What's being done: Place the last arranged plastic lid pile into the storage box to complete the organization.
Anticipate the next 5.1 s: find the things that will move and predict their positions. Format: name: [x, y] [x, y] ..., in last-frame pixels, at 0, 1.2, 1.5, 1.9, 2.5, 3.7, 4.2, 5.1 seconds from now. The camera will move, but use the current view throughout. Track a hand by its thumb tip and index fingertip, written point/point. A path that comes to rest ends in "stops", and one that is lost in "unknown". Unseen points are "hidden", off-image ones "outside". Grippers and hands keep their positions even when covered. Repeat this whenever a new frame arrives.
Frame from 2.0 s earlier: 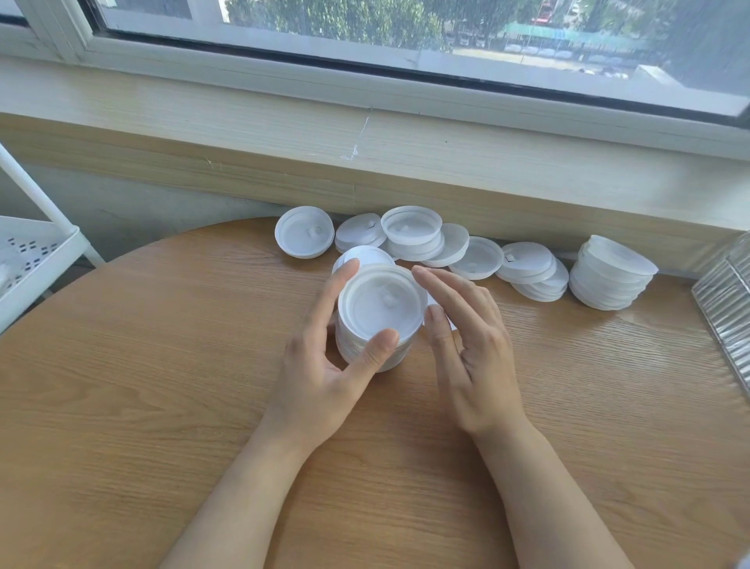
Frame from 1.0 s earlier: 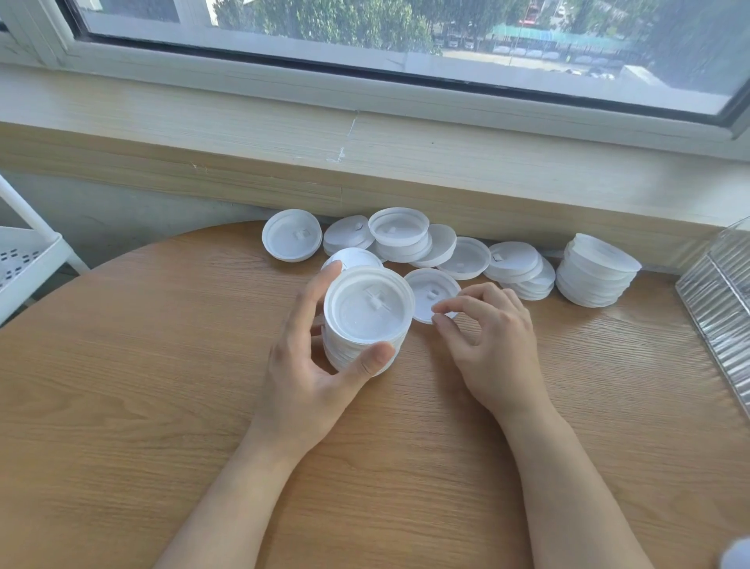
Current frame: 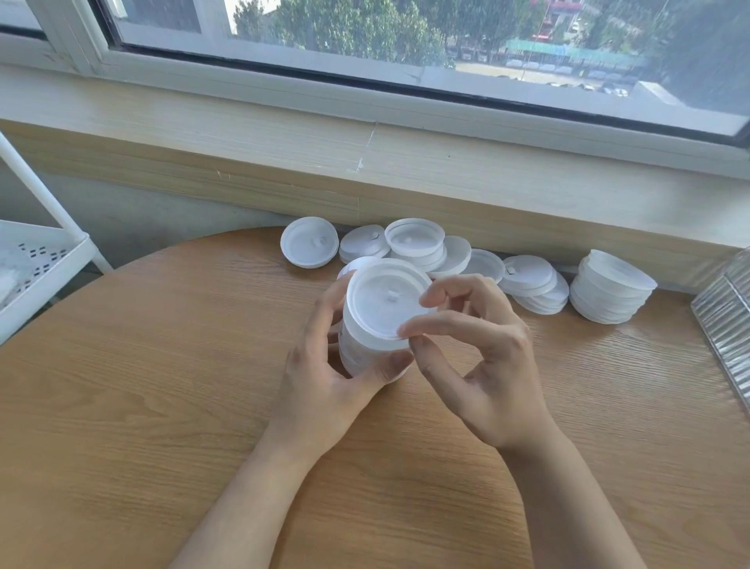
tall stack of white plastic lids: [375, 334] [376, 329] [348, 324] [285, 303] [304, 315] [358, 332] [366, 336] [376, 355]
white plastic cup lid: [390, 299] [378, 315] [349, 311] [284, 288] [305, 298] [361, 316] [369, 320] [370, 339]
white plastic cup lid: [354, 269] [354, 269] [354, 269] [364, 277] [383, 279] [455, 352] [446, 343] [417, 321]
left hand: [415, 355]/[364, 276] [396, 352]/[362, 278] [370, 346]/[336, 275] [304, 315]/[263, 250] [324, 328]/[292, 262] [381, 358]/[351, 276] [389, 362]/[360, 281] [418, 391]/[369, 275]
right hand: [415, 337]/[405, 334] [407, 324]/[404, 283] [406, 313]/[408, 272] [351, 308]/[392, 252] [368, 307]/[419, 246] [429, 371]/[462, 294] [426, 386]/[461, 291] [391, 362]/[432, 257]

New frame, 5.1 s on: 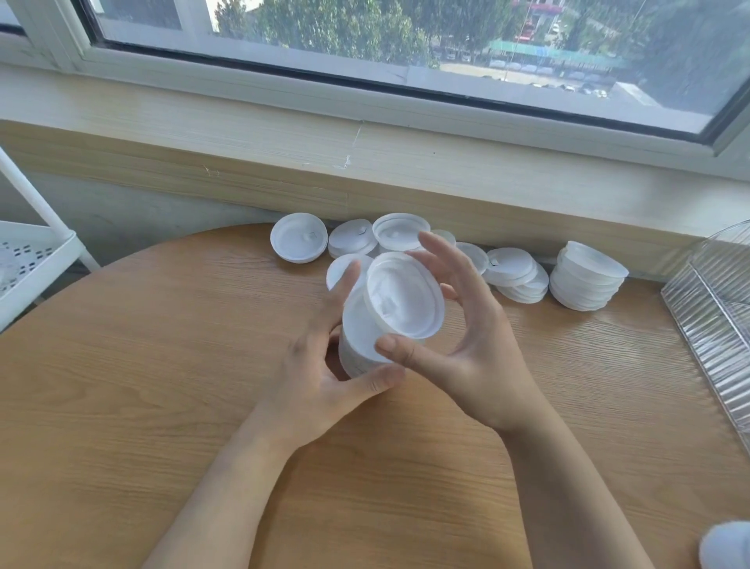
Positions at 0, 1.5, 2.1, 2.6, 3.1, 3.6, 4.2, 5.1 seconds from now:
tall stack of white plastic lids: [367, 340] [441, 372] [579, 432] [626, 476] outside outside outside outside
white plastic cup lid: [404, 296] [473, 385] [702, 486] outside outside outside outside hidden
left hand: [407, 373]/[359, 264] [437, 397]/[439, 330] [627, 481]/[611, 399] [656, 495]/[673, 430] outside outside outside [366, 357]/[353, 302]
right hand: [381, 345]/[418, 247] [455, 395]/[484, 317] [648, 517]/[719, 441] outside outside outside outside [408, 376]/[431, 329]

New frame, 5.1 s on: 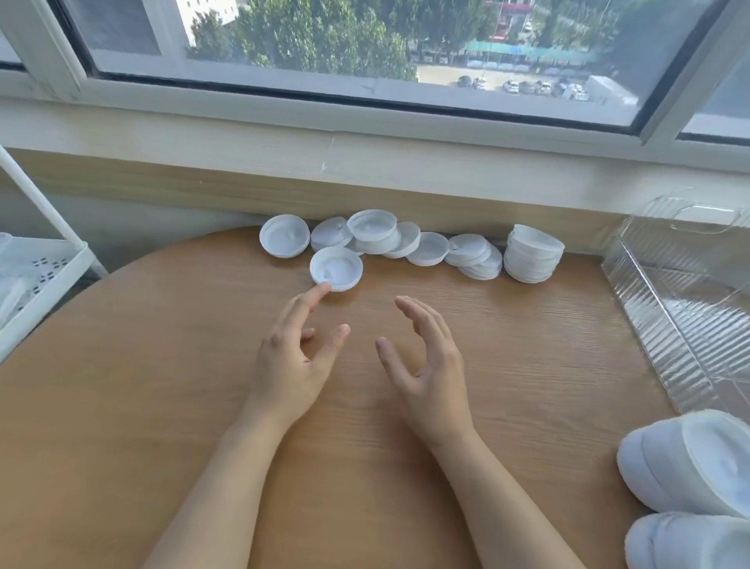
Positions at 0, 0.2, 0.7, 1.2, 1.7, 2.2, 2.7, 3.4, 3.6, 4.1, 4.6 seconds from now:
white plastic cup lid: [284, 235] [284, 235] [284, 235] [294, 239] [301, 292] [335, 323] [309, 305] [332, 326] stops
white plastic cup lid: hidden hidden hidden hidden [308, 293] [338, 316] [342, 328] [331, 328] stops
white plastic cup lid: [336, 267] [336, 267] [336, 267] [337, 271] [363, 301] [390, 308] [388, 304] [381, 302] [381, 302] [389, 299] [390, 283]
left hand: [345, 326]/[332, 282] [336, 297]/[319, 256] [299, 251]/[279, 223] [281, 249]/[278, 236] [284, 300]/[287, 288] [362, 348]/[329, 299] [331, 329]/[293, 271] [353, 352]/[322, 295] [348, 346]/[319, 299] [351, 349]/[319, 297] [356, 352]/[322, 292]
right hand: [380, 340]/[397, 301] [360, 305]/[375, 268] [342, 278]/[358, 246] [346, 285]/[357, 264] [371, 313]/[378, 289] [391, 316]/[403, 291] [378, 317]/[390, 287] [357, 328]/[357, 298] [355, 331]/[357, 300] [390, 322]/[391, 322] [396, 307]/[394, 305]

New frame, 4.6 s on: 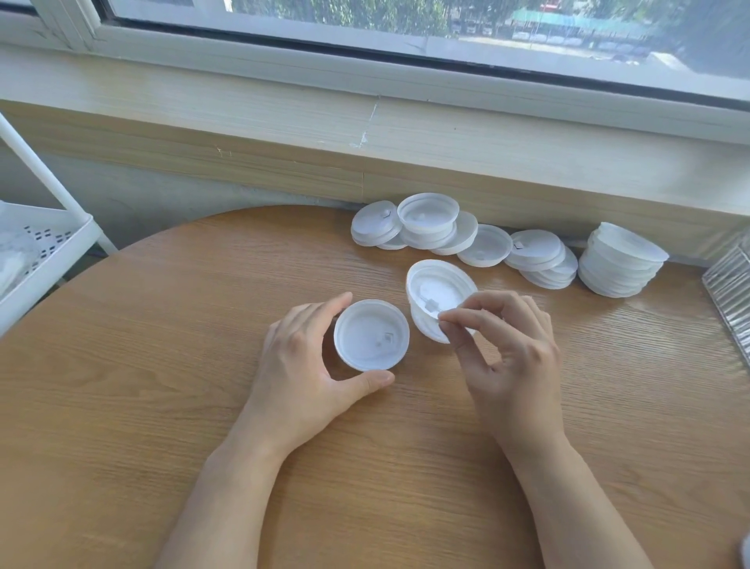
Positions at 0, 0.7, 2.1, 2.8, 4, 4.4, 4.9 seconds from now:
white plastic cup lid: [442, 291] [372, 332] [363, 332] hidden hidden hidden hidden
white plastic cup lid: [435, 326] [435, 326] [396, 305] [379, 326] [379, 329] [379, 331] [375, 320]
left hand: [396, 378]/[354, 294] [386, 381]/[353, 288] [391, 366]/[356, 294] [398, 377]/[359, 289] [376, 345]/[355, 285] [384, 349]/[363, 295] [391, 359]/[351, 288]
right hand: [448, 321]/[445, 318] [397, 341]/[405, 300] [414, 341]/[408, 337] [414, 335]/[413, 295] [413, 336]/[413, 298] [410, 338]/[409, 302] [447, 245]/[448, 226]

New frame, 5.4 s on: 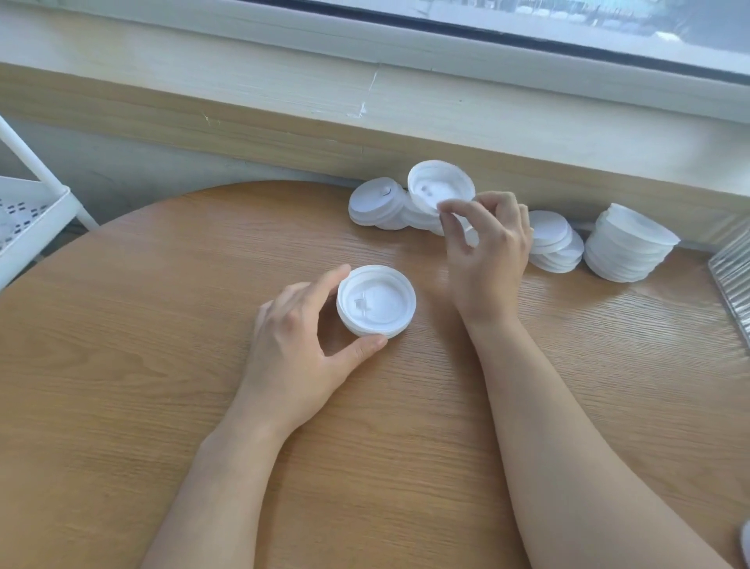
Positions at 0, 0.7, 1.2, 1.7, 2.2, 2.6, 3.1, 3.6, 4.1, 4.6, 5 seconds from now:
white plastic cup lid: [441, 187] [376, 294] [377, 298] [379, 300] [328, 279] [315, 274] [315, 273] [344, 283] [377, 306] hidden hidden
white plastic cup lid: [375, 198] [375, 198] [375, 198] [375, 198] [375, 198] [375, 198] [376, 198] [421, 280] [418, 292] [413, 302] [396, 304]
left hand: [383, 339]/[349, 270] [390, 340]/[349, 266] [366, 313]/[351, 263] [374, 320]/[350, 265] [357, 314]/[301, 253] [345, 308]/[287, 249] [346, 308]/[290, 248] [369, 327]/[320, 254] [417, 350]/[373, 269] [415, 357]/[380, 271] [417, 362]/[371, 261]
right hand: [449, 212]/[442, 210] [402, 320]/[393, 304] [409, 302]/[405, 269] [402, 308]/[402, 273] [396, 262]/[409, 231] [363, 226]/[399, 175] [358, 221]/[401, 162] [396, 314]/[460, 227] [391, 326]/[466, 225] [382, 332]/[436, 234] [394, 329]/[433, 242]

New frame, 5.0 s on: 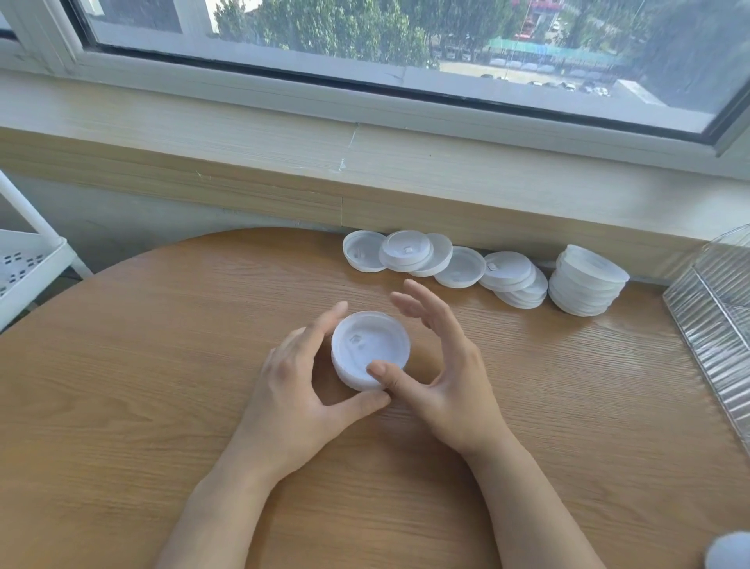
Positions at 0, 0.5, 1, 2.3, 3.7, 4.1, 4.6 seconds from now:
white plastic cup lid: [370, 345] [373, 350] [362, 350] [320, 326] hidden hidden hidden
white plastic cup lid: [363, 250] [363, 250] [363, 250] [366, 281] [345, 340] [346, 342] [339, 335]
left hand: [390, 400]/[348, 305] [372, 376]/[349, 317] [387, 397]/[344, 307] [344, 364]/[293, 297] [360, 376]/[330, 302] [361, 374]/[331, 306] [360, 363]/[324, 301]
right hand: [369, 369]/[404, 286] [372, 369]/[390, 299] [364, 365]/[379, 308] [385, 304]/[382, 302] [385, 333]/[381, 304] [381, 339]/[378, 310] [387, 328]/[386, 301]

